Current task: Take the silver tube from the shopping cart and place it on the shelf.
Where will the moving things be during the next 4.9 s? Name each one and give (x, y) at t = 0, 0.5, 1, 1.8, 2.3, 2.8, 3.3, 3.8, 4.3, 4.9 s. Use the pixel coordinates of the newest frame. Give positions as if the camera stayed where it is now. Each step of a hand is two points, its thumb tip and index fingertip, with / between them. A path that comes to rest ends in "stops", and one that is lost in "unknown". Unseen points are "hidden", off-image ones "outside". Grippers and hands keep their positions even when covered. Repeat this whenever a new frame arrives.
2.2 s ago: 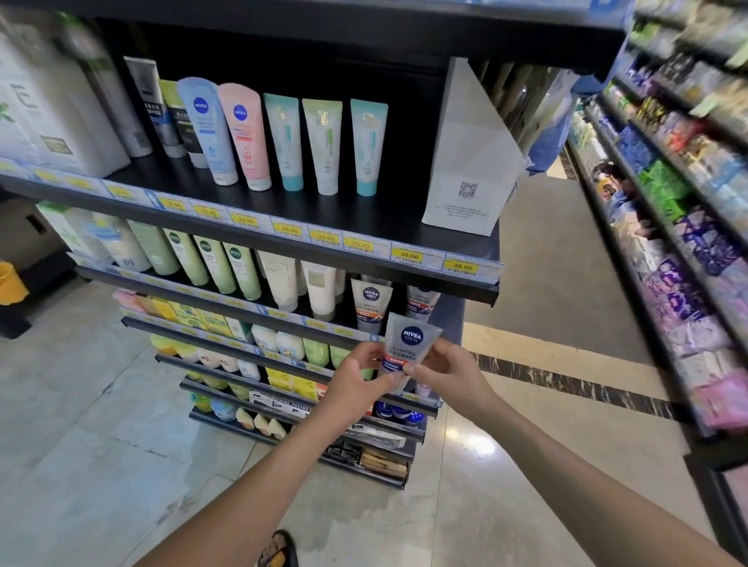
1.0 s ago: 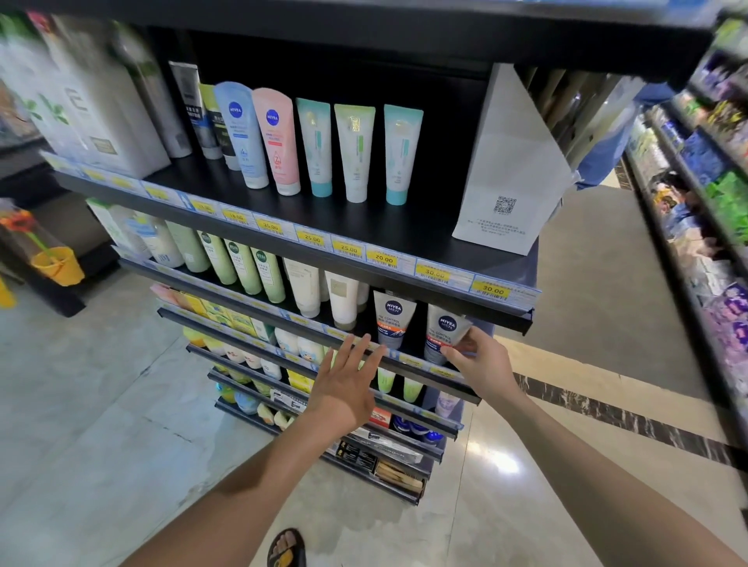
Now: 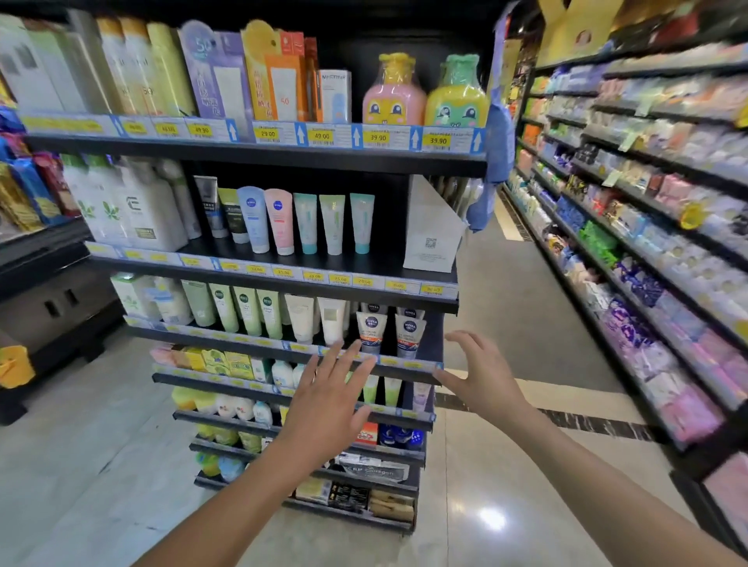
left hand: (371, 401)/(372, 350) (551, 476)/(560, 404) outside unknown
right hand: (435, 368)/(445, 333) (665, 483)/(698, 411) unknown

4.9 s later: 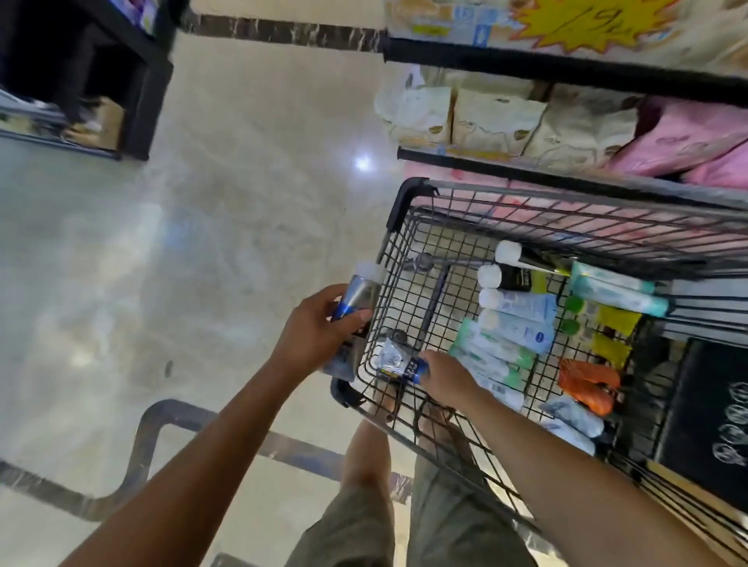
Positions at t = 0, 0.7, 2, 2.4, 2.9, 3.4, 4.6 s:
silver MEN tube with blue band: (352, 316) (341, 330) outside outside outside outside outside
silver MEN tube with blue band: (403, 364) (426, 353) outside outside outside outside outside
left hand: (366, 310)/(363, 291) (351, 355)/(350, 305) outside outside outside outside outside
right hand: (422, 374)/(420, 363) (432, 369)/(438, 360) outside outside outside outside outside

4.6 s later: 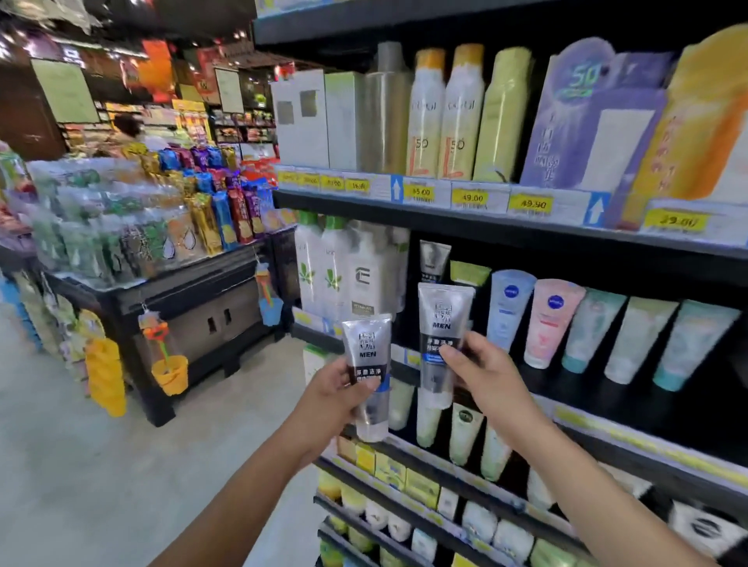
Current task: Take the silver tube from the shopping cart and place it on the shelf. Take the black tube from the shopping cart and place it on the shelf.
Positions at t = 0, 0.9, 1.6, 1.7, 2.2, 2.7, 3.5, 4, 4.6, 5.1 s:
silver MEN tube with blue band: (369, 375) (345, 344) (359, 324) (359, 318) (384, 284) (387, 300) (388, 300) (404, 310) hidden hidden
silver MEN tube with blue band: (441, 344) (416, 295) (423, 271) (423, 271) (423, 271) (423, 271) (423, 271) (423, 271) hidden hidden
left hand: (376, 376)/(376, 359) (355, 357)/(362, 339) (377, 341)/(385, 323) (379, 334)/(386, 315) (353, 352)/(361, 321) (354, 366)/(361, 330) (359, 362)/(362, 330) (479, 443)/(488, 390) unknown
right hand: (445, 348)/(435, 335) (416, 298)/(414, 289) (382, 306)/(383, 305) (385, 301)/(384, 303) (415, 272)/(411, 272) (414, 293)/(413, 294) (417, 300)/(417, 292) (579, 425)/(583, 400) unknown

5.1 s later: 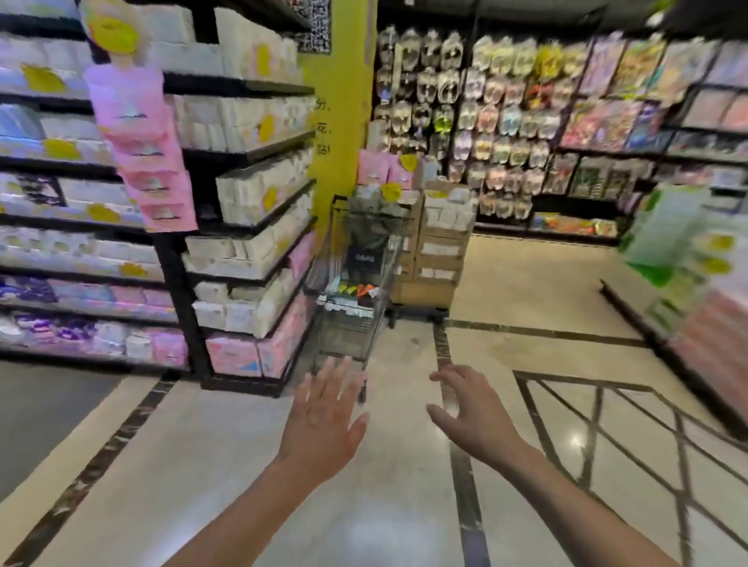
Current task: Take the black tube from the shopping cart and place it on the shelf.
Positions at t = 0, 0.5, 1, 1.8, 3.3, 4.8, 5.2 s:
left hand: (362, 423)/(357, 385) (439, 349)/(440, 326) (444, 294)/(440, 287) (397, 263)/(391, 255) (323, 292)/(322, 304) (336, 302)/(334, 311) (339, 296)/(333, 300)
right hand: (428, 406)/(430, 377) (482, 345)/(486, 332) (466, 300)/(468, 292) (415, 245)/(413, 240) (345, 276)/(340, 277) (330, 302)/(322, 306) (329, 296)/(318, 298)

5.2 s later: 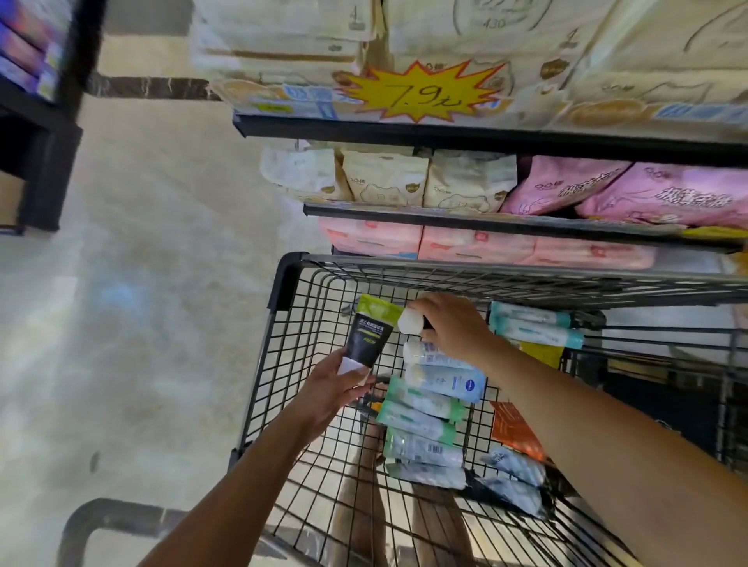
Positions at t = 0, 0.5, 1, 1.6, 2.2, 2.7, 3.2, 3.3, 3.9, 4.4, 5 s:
black tube with lime green end: (368, 337) (343, 356) (151, 438) outside outside outside outside outside outside outside outside
black tube with lime green end: (423, 321) (457, 363) (321, 419) outside hidden hidden hidden outside outside outside outside
left hand: (365, 376)/(362, 357) (367, 390)/(360, 359) (173, 445)/(217, 429) outside outside unknown
right hand: (424, 335)/(412, 305) (440, 356)/(442, 314) (299, 469)/(298, 339) outside unknown

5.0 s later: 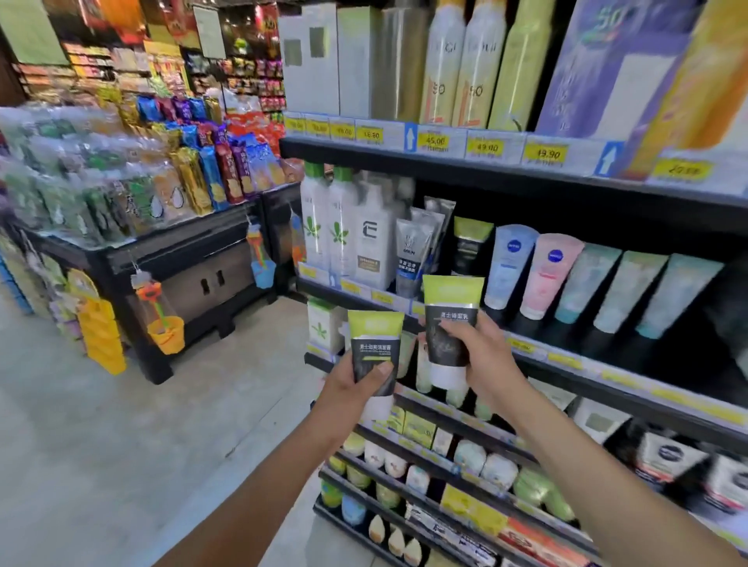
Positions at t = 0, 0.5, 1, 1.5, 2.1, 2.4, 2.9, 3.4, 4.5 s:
black tube with lime green end: (375, 360) (379, 324) (372, 315) (372, 315) (379, 317) (387, 319) (427, 298) (459, 261) (452, 279)
black tube with lime green end: (450, 329) (470, 245) (454, 262) (461, 268) (458, 266) (458, 264) (459, 242) stops
left hand: (390, 362)/(386, 355) (387, 324)/(388, 322) (379, 316)/(382, 312) (380, 317)/(384, 314) (386, 318)/(388, 314) (394, 321)/(395, 315) (435, 304)/(438, 290) (391, 311)/(395, 289) (392, 330)/(393, 292)
right hand: (443, 323)/(439, 313) (462, 239)/(472, 226) (456, 252)/(464, 240) (476, 253)/(479, 236) (467, 273)/(471, 226) (464, 272)/(472, 222) (434, 273)/(435, 276) (468, 241)/(470, 242) (466, 287)/(480, 276)

